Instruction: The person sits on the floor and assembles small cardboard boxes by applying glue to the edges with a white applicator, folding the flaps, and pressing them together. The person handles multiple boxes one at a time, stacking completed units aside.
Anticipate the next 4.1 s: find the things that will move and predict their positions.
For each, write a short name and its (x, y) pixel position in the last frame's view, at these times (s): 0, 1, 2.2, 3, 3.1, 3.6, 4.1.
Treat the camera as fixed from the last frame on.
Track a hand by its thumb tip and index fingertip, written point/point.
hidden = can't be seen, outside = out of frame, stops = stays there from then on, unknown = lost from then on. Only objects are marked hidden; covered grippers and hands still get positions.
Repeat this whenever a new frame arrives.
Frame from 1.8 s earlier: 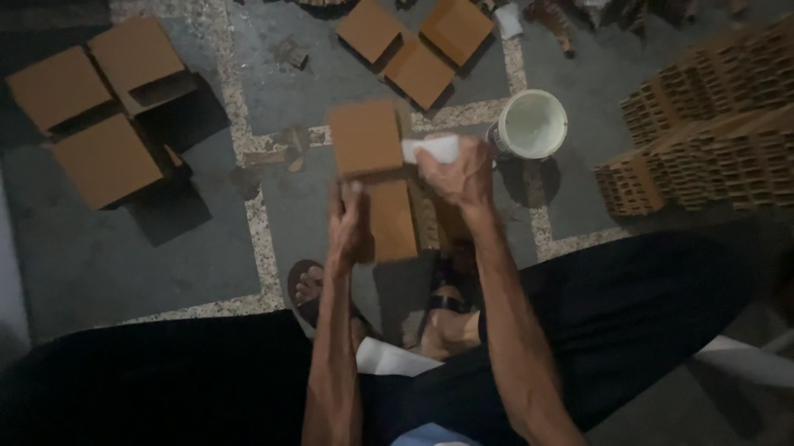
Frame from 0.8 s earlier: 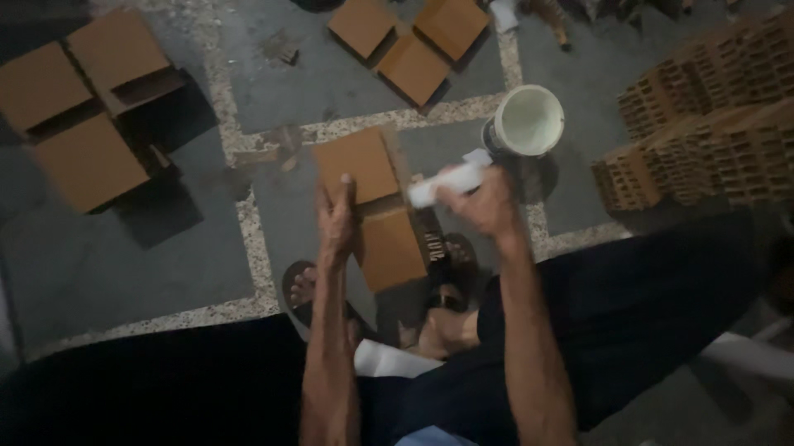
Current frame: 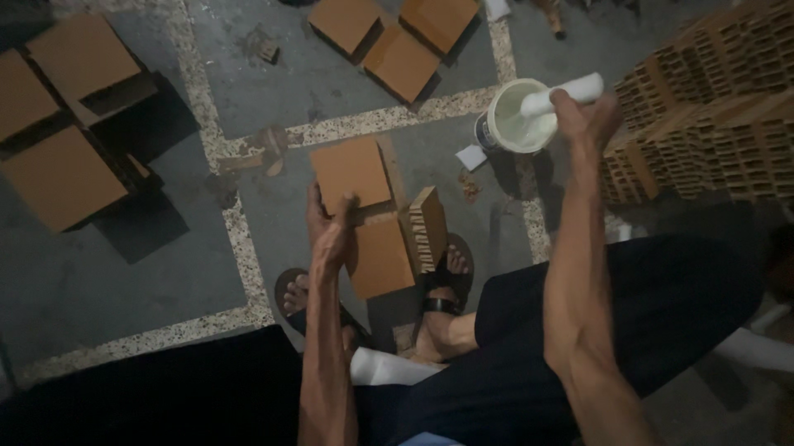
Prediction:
white foam glue applicator: (562, 95) (430, 212) (437, 197) (439, 139) (439, 170) (508, 166) (546, 116)
three-panel honeycomb cardboard piece: (376, 223) (375, 234) (379, 237) (386, 238) (379, 236) (370, 212) (360, 190)
left hand: (352, 192)/(331, 172) (356, 199)/(322, 167) (356, 206)/(336, 173) (358, 210)/(342, 176) (353, 209)/(334, 174) (316, 191)/(311, 169) (278, 195)/(306, 174)
right hand: (554, 101)/(568, 99) (419, 214)/(431, 206) (433, 192)/(440, 180) (434, 147)/(440, 137) (431, 177)/(441, 164) (499, 176)/(511, 164) (537, 124)/(554, 118)

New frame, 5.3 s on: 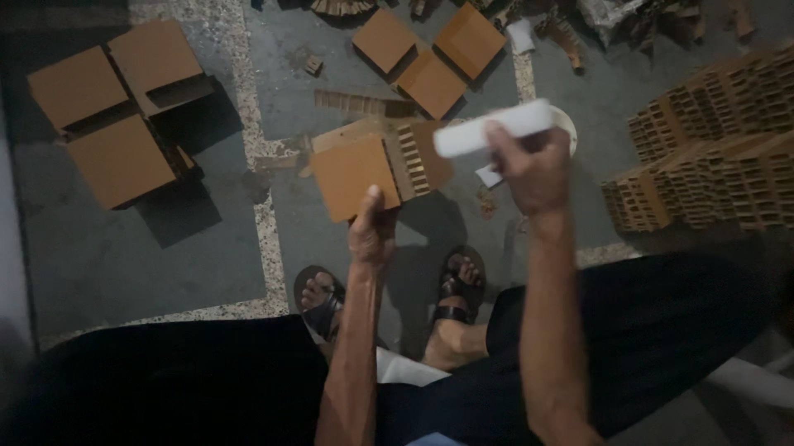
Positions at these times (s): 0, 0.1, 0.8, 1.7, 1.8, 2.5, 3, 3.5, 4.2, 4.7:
white foam glue applicator: (494, 129) (443, 121) (434, 144) (438, 180) (438, 199) (437, 177) (553, 130) (539, 127) (465, 169) (391, 206)
three-panel honeycomb cardboard piece: (375, 155) (374, 153) (370, 151) (371, 147) (370, 146) (358, 147) (341, 147) (331, 184) (385, 183) (381, 177)
left hand: (375, 193)/(374, 173) (379, 194)/(380, 175) (371, 191)/(375, 174) (369, 186)/(376, 167) (367, 187)/(374, 167) (358, 184)/(362, 166) (333, 195)/(334, 175) (318, 226)/(285, 244) (361, 225)/(344, 228) (362, 222)/(346, 230)
right hand: (495, 129)/(495, 124) (436, 129)/(446, 116) (429, 148)/(444, 141) (429, 181)/(438, 166) (429, 199)/(442, 186) (429, 186)/(439, 167) (537, 138)/(545, 131) (528, 135)/(555, 131) (462, 173)/(471, 173) (383, 208)/(385, 198)

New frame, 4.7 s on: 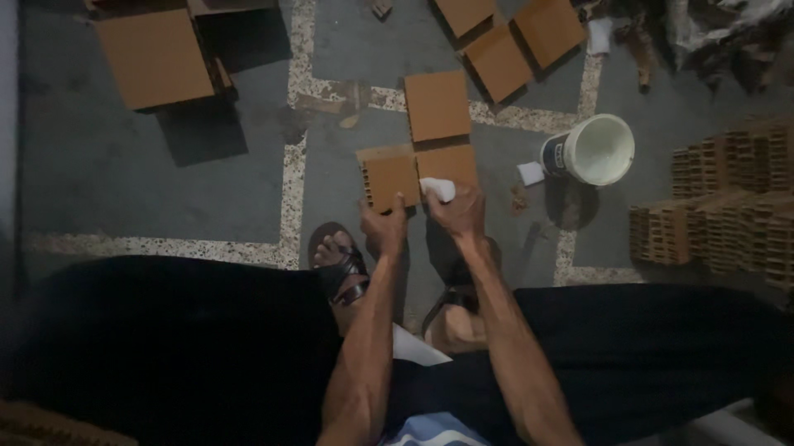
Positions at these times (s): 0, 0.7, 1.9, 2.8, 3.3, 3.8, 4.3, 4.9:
white foam glue applicator: (438, 188) (427, 153) (437, 149) (438, 146) (458, 145) (444, 140) (465, 183) (445, 137)
three-panel honeycomb cardboard piece: (429, 155) (424, 155) (432, 175) (436, 177) (415, 160) stops
left hand: (398, 197)/(378, 200) (399, 194)/(378, 197) (404, 211)/(389, 213) (406, 215)/(387, 214) (392, 146)/(367, 122) (396, 144)/(366, 115) (386, 150)/(368, 116) (384, 151)/(369, 117)
right hand: (430, 189)/(434, 179) (417, 155)/(427, 155) (431, 146)/(437, 144) (432, 150)/(438, 145) (444, 149)/(455, 139) (431, 148)/(442, 133) (454, 196)/(468, 188) (436, 144)/(445, 135)

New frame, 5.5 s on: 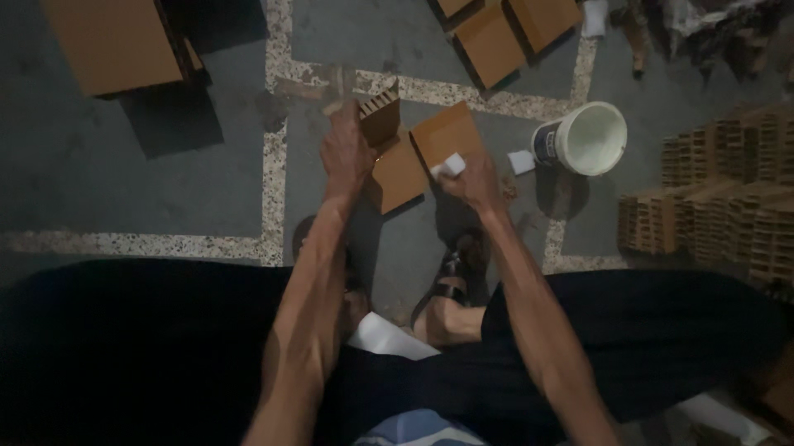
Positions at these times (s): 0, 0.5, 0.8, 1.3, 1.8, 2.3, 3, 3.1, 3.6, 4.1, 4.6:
white foam glue applicator: (449, 166) (444, 152) (456, 182) (453, 177) (501, 197) (502, 187) (594, 162) (613, 157) (588, 134) (618, 133) (561, 151)
three-panel honeycomb cardboard piece: (402, 156) (406, 161) (404, 162) (408, 160) (445, 65) outside stops
three-panel honeycomb cardboard piece: (105, 12) (105, 12) (105, 12) (105, 12) (105, 12) (105, 12) (274, 63) (350, 106) (426, 161) (418, 173) (419, 152)
left hand: (388, 143)/(355, 107) (377, 145)/(361, 111) (385, 144)/(356, 110) (372, 144)/(358, 108) (377, 55)/(387, 11) (279, 5)/outside (334, 116)/(254, 131) (386, 163)/(307, 179) (408, 161)/(369, 121) (402, 156)/(377, 150) (395, 154)/(382, 157)
right hand: (440, 177)/(448, 156) (431, 157)/(441, 145) (445, 185)/(458, 169) (440, 184)/(454, 167) (492, 208)/(497, 206) (492, 196)/(502, 196) (580, 154)/(600, 155) (598, 151)/(617, 154) (577, 141)/(595, 140) (627, 131)/(620, 135) (574, 150)/(563, 155)

